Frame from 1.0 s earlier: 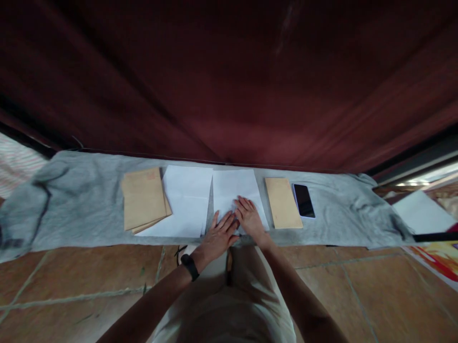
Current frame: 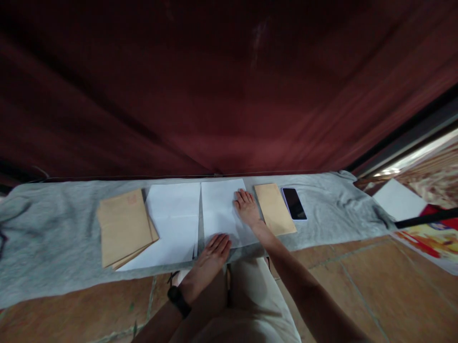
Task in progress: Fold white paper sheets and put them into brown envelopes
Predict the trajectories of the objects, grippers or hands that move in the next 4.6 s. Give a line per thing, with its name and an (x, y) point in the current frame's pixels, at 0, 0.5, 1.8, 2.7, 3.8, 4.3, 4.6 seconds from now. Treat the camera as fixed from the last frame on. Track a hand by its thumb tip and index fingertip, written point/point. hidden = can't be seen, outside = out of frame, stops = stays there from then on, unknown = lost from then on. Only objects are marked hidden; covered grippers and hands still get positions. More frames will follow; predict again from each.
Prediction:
left hand: (221, 253)/(231, 246) (223, 257)/(232, 251) (232, 233)/(232, 218) (219, 253)/(229, 246) (205, 226)/(203, 233) (206, 214)/(203, 215) (207, 210)/(204, 210)
right hand: (236, 203)/(237, 193) (237, 224)/(236, 212) (237, 224)/(236, 212) (243, 250)/(239, 235) (254, 223)/(253, 228) (250, 212)/(252, 215) (250, 207)/(252, 210)

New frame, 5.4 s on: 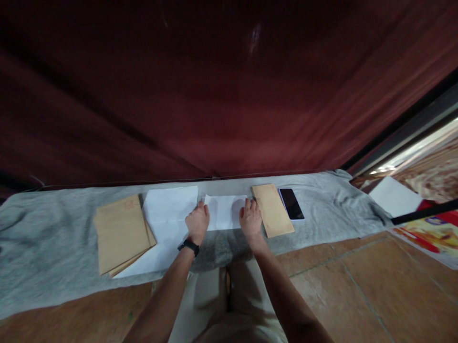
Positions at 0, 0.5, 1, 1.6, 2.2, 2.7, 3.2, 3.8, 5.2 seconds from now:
left hand: (205, 208)/(203, 208) (206, 208)/(203, 207) (225, 217)/(226, 205) (222, 213)/(222, 201) (221, 210)/(217, 199) (232, 207)/(228, 197) (223, 218)/(218, 206) (220, 219)/(217, 207) (224, 218)/(222, 206)
right hand: (245, 209)/(247, 200) (230, 216)/(232, 205) (231, 217)/(232, 206) (228, 210)/(229, 202) (233, 210)/(236, 199) stops

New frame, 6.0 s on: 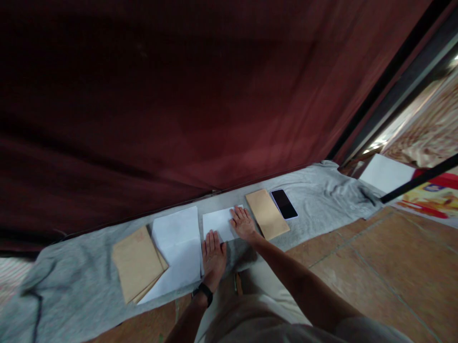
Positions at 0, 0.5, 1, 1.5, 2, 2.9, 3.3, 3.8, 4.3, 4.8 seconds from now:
white paper sheet: (224, 224) (226, 225) (228, 223) (230, 230) (233, 234) (228, 224) (227, 229) stops
left hand: (223, 244)/(216, 233) (224, 249)/(217, 236) (215, 247)/(207, 235) (220, 248)/(214, 235) (223, 251)/(216, 237) (221, 243)/(218, 236) (223, 247)/(221, 242) (230, 227)/(226, 217) (226, 232)/(221, 220) (229, 248)/(227, 236)
right hand: (231, 220)/(231, 210) (228, 213)/(229, 206) (240, 211)/(241, 211) (248, 233)/(246, 225) (223, 235)/(218, 227) (238, 225)/(232, 216) (235, 236)/(231, 226) (234, 239)/(231, 227) (234, 239)/(232, 227) (226, 235)/(222, 226)

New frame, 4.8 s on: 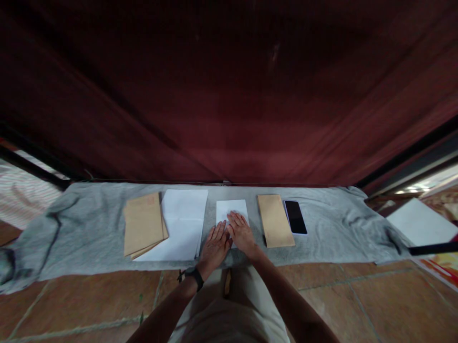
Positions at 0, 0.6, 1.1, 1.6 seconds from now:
left hand: (228, 241)/(229, 229) (232, 221)/(231, 210) (222, 224)/(220, 213) (216, 219)/(218, 211)
right hand: (229, 227)/(227, 217) (236, 222)/(235, 210) stops

